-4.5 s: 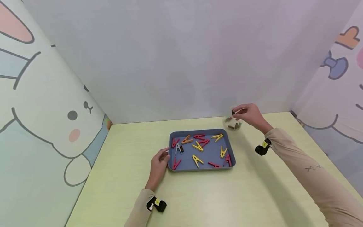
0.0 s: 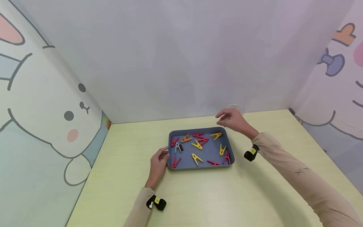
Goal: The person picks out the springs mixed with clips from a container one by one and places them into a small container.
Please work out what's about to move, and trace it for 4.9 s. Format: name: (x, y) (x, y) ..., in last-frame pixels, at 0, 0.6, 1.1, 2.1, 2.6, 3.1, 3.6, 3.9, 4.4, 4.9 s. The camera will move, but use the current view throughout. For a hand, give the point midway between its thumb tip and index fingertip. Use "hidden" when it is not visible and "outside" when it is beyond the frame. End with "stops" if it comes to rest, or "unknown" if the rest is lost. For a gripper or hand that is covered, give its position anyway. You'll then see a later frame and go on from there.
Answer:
right hand: (218, 121) (211, 126) (206, 132) (195, 139) (190, 141) (185, 145) (181, 148) (180, 149) (180, 150) (183, 148)

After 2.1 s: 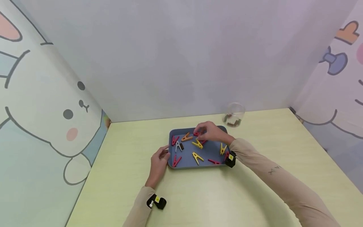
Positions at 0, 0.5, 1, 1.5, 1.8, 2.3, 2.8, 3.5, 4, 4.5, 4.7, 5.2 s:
small dark spring: (182, 146) (182, 146) (182, 146) (182, 146) (182, 146) (182, 146) (185, 144) (189, 140) (192, 139) (197, 137) (198, 137) (202, 135)
right hand: (196, 138) (191, 140) (185, 144) (181, 147) (181, 148) (181, 149) (184, 147) (189, 144) (193, 142) (197, 140) (198, 140) (202, 138)

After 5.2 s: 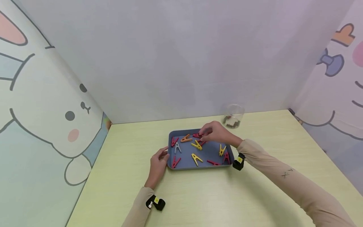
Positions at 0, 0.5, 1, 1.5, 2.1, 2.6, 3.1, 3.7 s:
small dark spring: (200, 136) (205, 134) (212, 131) (216, 127) (221, 122) (227, 117) (231, 113) (234, 109)
right hand: (201, 139) (206, 136) (213, 134) (217, 130) (224, 125) (229, 120) (233, 115) (235, 110)

